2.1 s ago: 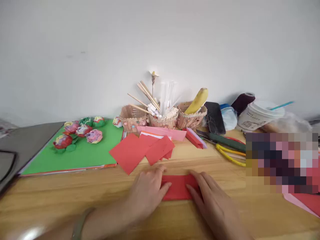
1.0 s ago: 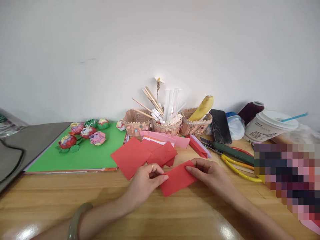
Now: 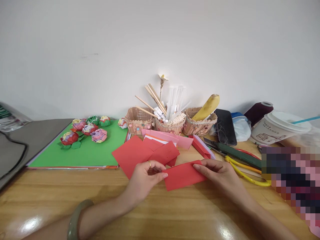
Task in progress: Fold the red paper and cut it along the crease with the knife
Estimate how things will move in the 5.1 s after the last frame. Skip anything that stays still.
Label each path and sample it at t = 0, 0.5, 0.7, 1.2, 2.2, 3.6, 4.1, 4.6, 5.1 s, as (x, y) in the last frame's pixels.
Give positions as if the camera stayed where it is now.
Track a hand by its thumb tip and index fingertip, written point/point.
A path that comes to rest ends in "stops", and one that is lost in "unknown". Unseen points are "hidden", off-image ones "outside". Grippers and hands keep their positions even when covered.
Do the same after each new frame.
folded red paper: (183, 175) (183, 175) (183, 175) (182, 178) (184, 188) (181, 187) stops
left hand: (167, 174)/(165, 171) (168, 174)/(166, 172) (169, 174)/(165, 172) (167, 177)/(163, 178) (166, 188)/(176, 191) (172, 191)/(175, 193) (172, 205)/(184, 195) (159, 215)/(175, 206) (156, 215)/(169, 211)
right hand: (192, 164)/(192, 172) (192, 164)/(192, 173) (193, 164)/(193, 173) (190, 165)/(193, 177) (188, 171)/(194, 182) (187, 172)/(200, 180) (186, 172)/(197, 177) (186, 172)/(196, 176) outside/(172, 202)

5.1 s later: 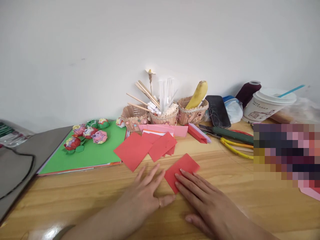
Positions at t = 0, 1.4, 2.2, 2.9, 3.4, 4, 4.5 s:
left hand: (161, 199)/(173, 194) (160, 183)/(164, 177) (159, 183)/(164, 177) (157, 180)/(162, 175) (162, 194)/(169, 180) (164, 200)/(173, 186) (162, 198)/(176, 185)
right hand: (184, 216)/(174, 185) (180, 205)/(168, 174) (179, 208)/(169, 181) (177, 206)/(167, 179) (180, 208)/(167, 180) (184, 215)/(171, 172) (186, 216)/(172, 170)

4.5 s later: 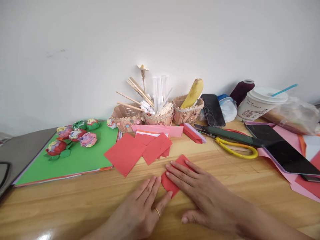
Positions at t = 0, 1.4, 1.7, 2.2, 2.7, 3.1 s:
dark green utility knife: (232, 137) (232, 137) (232, 137) (232, 137) (224, 133) (234, 126)
left hand: (157, 205)/(171, 189) (171, 194)/(181, 190) (158, 202)/(173, 197) (166, 204)/(180, 197) (183, 178)/(188, 163) (185, 176)/(188, 162)
right hand: (181, 223)/(166, 173) (201, 200)/(190, 169) (202, 194)/(193, 165) (240, 154)/(229, 143) (235, 137)/(232, 131) (234, 132)/(233, 121)

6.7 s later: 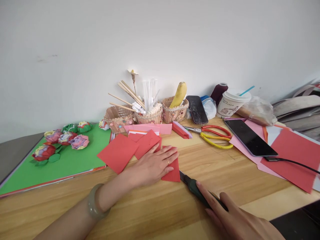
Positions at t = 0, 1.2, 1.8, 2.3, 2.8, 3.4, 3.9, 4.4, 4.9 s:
folded red paper: (170, 165) (172, 165) (169, 147) stops
dark green utility knife: (199, 191) (197, 158) (217, 139) (210, 135) (224, 144) stops
red square paper sheets: (118, 153) (118, 153) (111, 153) (113, 147) (131, 151) (169, 186) (175, 193) (136, 144) (132, 149)
red square paper sheet: hidden hidden hidden hidden hidden (174, 189) (184, 202) (186, 184) (180, 189)
left hand: (173, 168)/(179, 155) (171, 169)/(175, 148) (149, 141)/(151, 135) (116, 157)/(120, 157) (106, 170)/(121, 158) (158, 198)/(159, 202) (168, 218)/(182, 204) (124, 161)/(136, 152) (176, 206)/(173, 207)
right hand: (215, 209)/(199, 183) (207, 169)/(198, 153) (224, 151)/(221, 131) (213, 138)/(211, 129) (203, 152)/(198, 134) (210, 211)/(188, 191) unknown

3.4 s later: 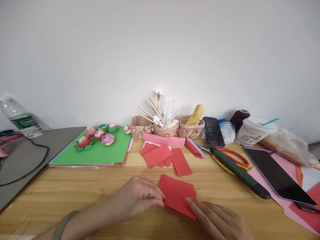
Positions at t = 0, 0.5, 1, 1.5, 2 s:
red square paper sheets: (176, 193) (180, 200) (150, 151) (147, 155) (147, 155)
red square paper sheet: (180, 199) (188, 213) (192, 203) (185, 205) (185, 199)
left hand: (165, 200)/(165, 208) (171, 220)/(186, 216) (138, 164)/(149, 159) (179, 219)/(176, 222) (169, 192)/(171, 201)

